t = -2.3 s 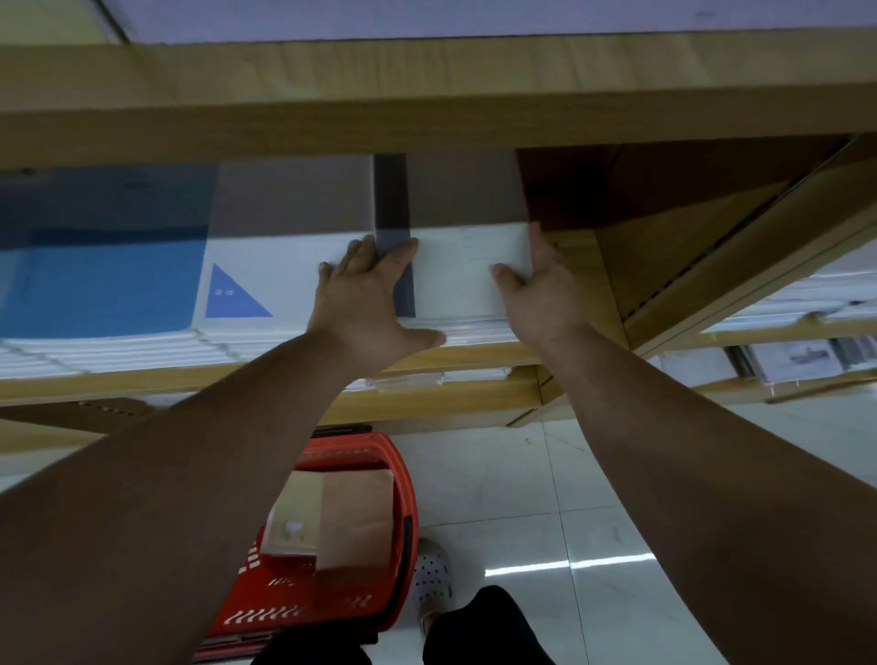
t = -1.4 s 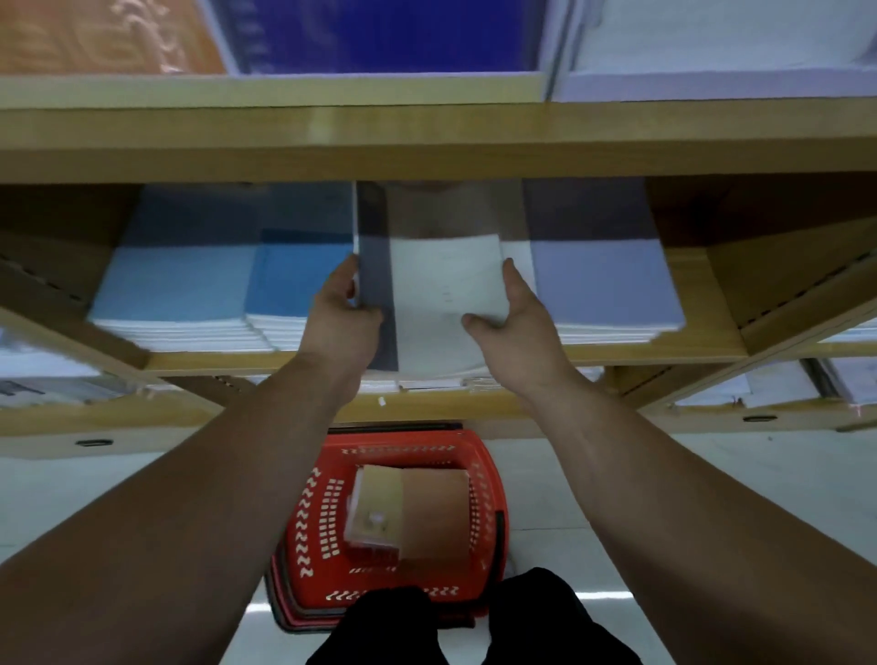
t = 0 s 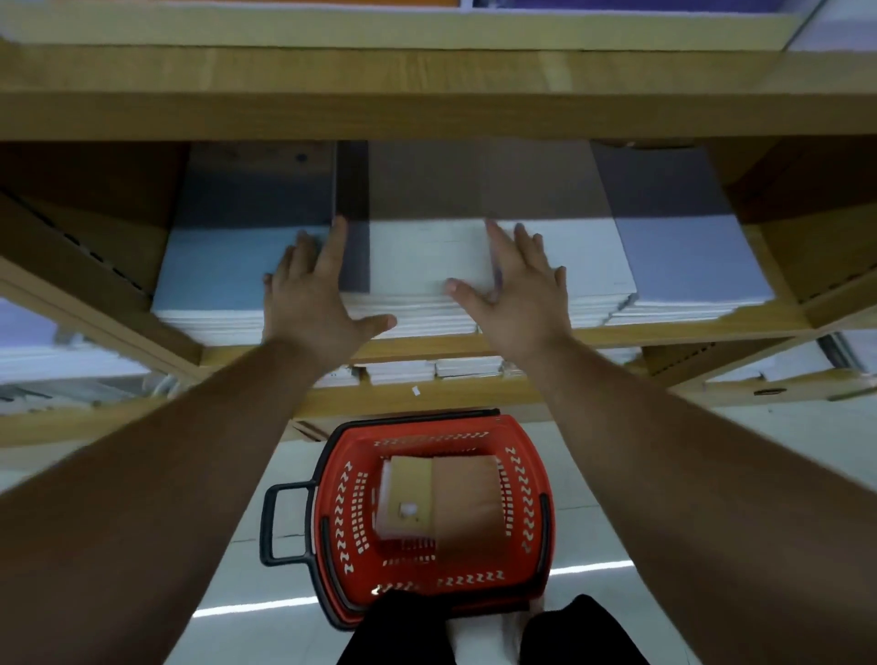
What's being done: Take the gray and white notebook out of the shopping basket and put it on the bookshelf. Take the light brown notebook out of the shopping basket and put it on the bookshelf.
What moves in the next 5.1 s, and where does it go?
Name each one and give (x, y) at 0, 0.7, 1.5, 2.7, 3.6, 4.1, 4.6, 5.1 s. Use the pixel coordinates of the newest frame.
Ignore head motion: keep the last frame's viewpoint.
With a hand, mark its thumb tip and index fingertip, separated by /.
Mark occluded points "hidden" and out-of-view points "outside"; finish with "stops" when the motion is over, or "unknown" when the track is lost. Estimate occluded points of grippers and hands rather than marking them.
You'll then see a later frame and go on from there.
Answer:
light brown notebook stack: (467, 505) (467, 505) (462, 496) (431, 495) (428, 498) (431, 498) (452, 534) (487, 639)
left hand: (393, 315)/(335, 216) (451, 518)/(422, 489) (449, 502)/(439, 486) (442, 522)/(424, 526) (424, 514)/(396, 532) (426, 506)/(388, 524) (438, 549)/(379, 569) outside
right hand: (449, 278)/(490, 220) (475, 499)/(487, 479) (466, 500)/(476, 480) (448, 478)/(424, 455) (433, 479)/(414, 454) (417, 484)/(413, 458) (437, 508)/(426, 482) (463, 522)/(407, 476)

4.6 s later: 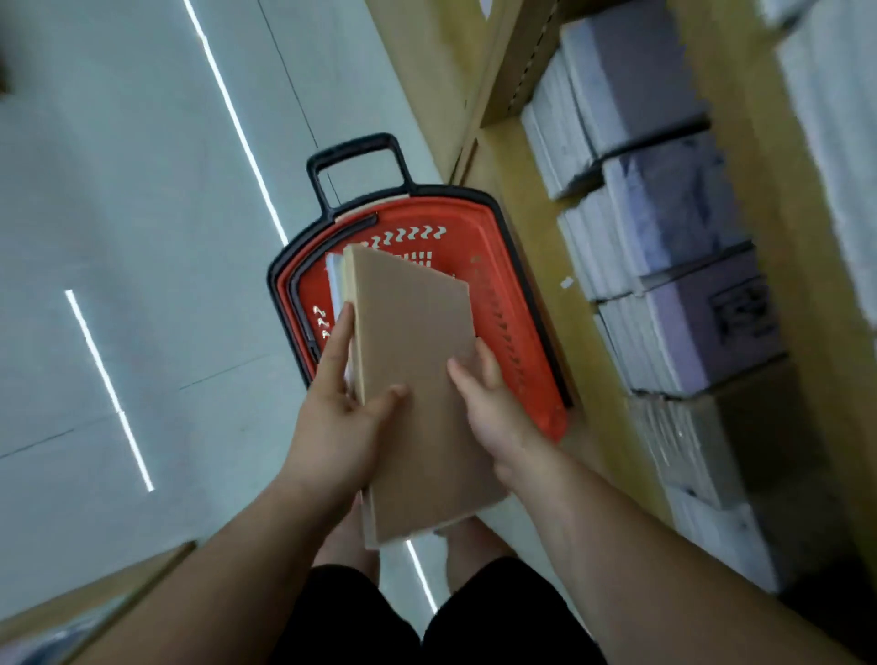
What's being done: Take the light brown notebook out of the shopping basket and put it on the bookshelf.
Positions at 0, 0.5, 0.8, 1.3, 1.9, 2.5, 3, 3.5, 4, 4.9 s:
light brown notebook stack: (422, 391) (351, 521) hidden hidden outside outside outside outside outside outside

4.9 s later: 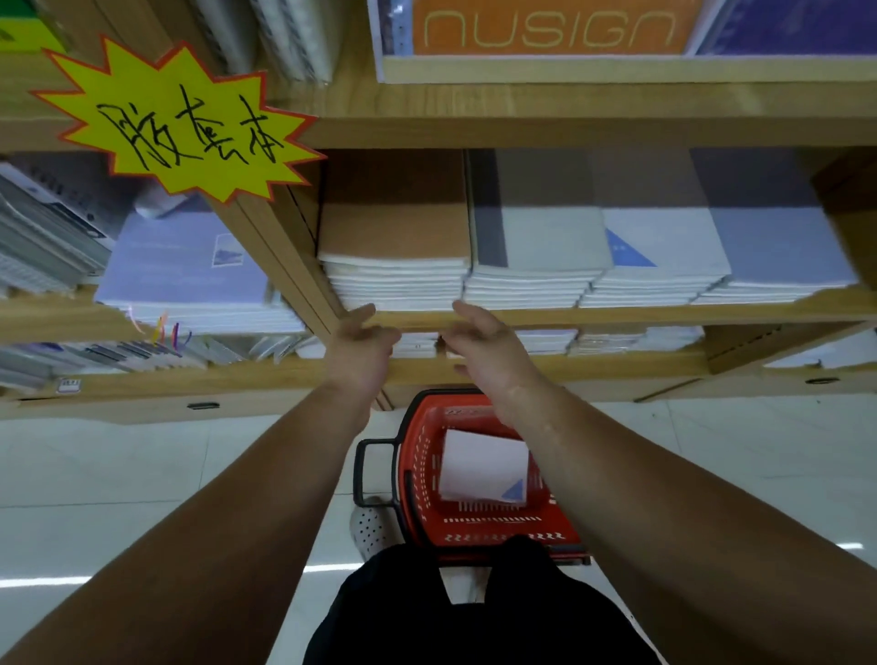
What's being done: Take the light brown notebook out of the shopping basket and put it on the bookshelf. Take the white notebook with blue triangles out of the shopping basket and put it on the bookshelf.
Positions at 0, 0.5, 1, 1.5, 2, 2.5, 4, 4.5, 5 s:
white notebook stack with blue triangle: (484, 468) (484, 468) (484, 468) (484, 468) (484, 468) (481, 466) (493, 468) (531, 479) (663, 450)
left hand: (401, 330)/(378, 307) (432, 464)/(414, 449) (498, 480)/(479, 477) (519, 510)/(499, 511) (501, 480)/(476, 482) (485, 473)/(461, 480) (487, 478)/(459, 487) (522, 492)/(473, 515) (645, 477)/(548, 510)
right hand: (446, 331)/(452, 303) (506, 448)/(509, 426) (552, 432)/(536, 415) (532, 458)/(518, 445) (494, 461)/(481, 452) (489, 455)/(472, 447) (494, 454)/(474, 435) (530, 456)/(501, 421) (640, 409)/(590, 349)

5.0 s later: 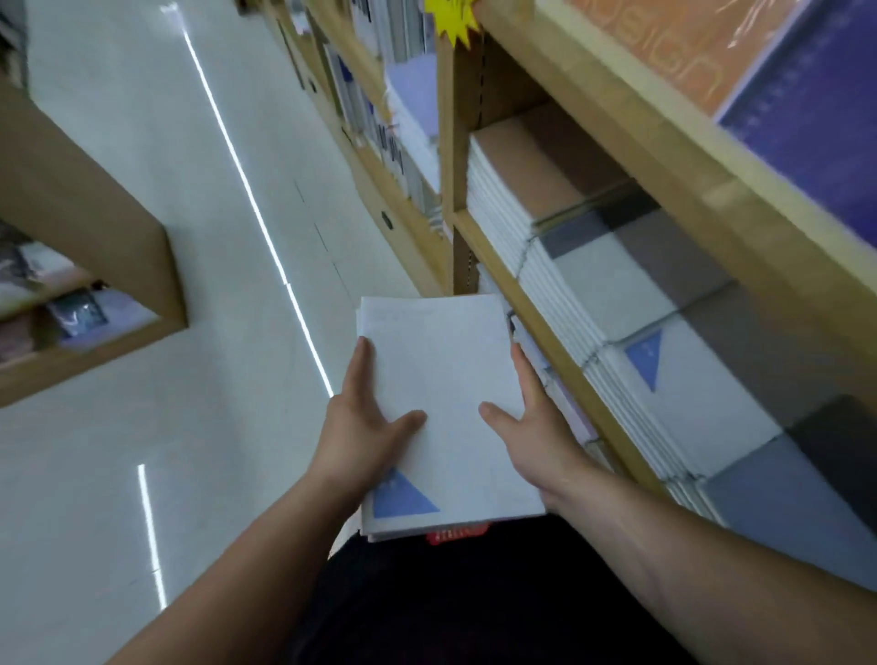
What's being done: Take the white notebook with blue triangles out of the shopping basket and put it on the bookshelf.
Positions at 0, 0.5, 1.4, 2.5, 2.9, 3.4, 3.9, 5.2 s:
white notebook stack with blue triangle: (444, 411) (458, 371) (568, 305) (568, 264) (595, 249) (606, 246) (614, 258) (720, 385)
left hand: (418, 410)/(358, 335) (432, 348)/(441, 253) (532, 281)/(569, 210) (494, 265)/(515, 223) (540, 244)/(551, 201) (545, 255)/(562, 208) (541, 262)/(570, 245) (631, 372)/(633, 336)
right hand: (479, 399)/(510, 342) (508, 399)/(571, 359) (614, 346)/(681, 336) (545, 340)/(619, 336) (603, 306)/(660, 315) (615, 308)/(665, 313) (640, 303)/(650, 319) (720, 433)/(808, 444)

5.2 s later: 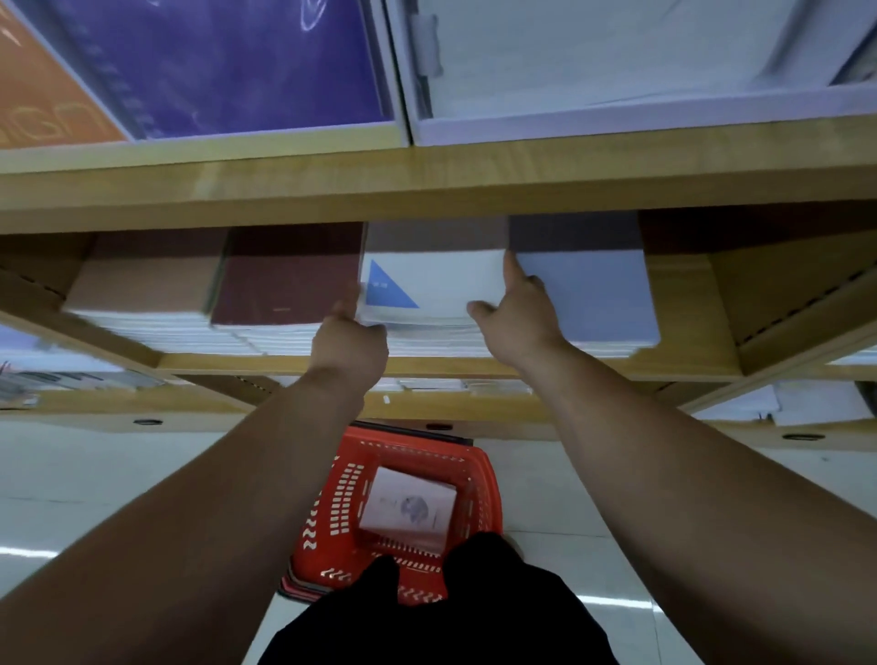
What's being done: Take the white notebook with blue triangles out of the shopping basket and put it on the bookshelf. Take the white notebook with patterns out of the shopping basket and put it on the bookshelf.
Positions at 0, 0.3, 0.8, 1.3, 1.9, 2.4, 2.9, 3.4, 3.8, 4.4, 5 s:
white notebook stack with blue triangle: (433, 271) (451, 275) (610, 277) (635, 286) (578, 264) stops
left hand: (382, 328)/(362, 302) (404, 346)/(376, 303) (541, 356)/(522, 310) (505, 336)/(532, 292) (525, 323)/(517, 260) (517, 352)/(506, 277) (308, 541)/(281, 499) (356, 525)/(321, 535) (399, 513)/(367, 518) (411, 515)/(381, 521) (389, 521)/(363, 519)
right hand: (470, 297)/(511, 246) (496, 291)/(506, 288) (662, 317)/(670, 284) (702, 327)/(710, 297) (597, 297)/(636, 262) (607, 313)/(649, 276) (386, 489)/(393, 450) (390, 482)/(380, 464) (396, 506)/(380, 498) (419, 501)/(394, 484) (404, 502)/(392, 477)

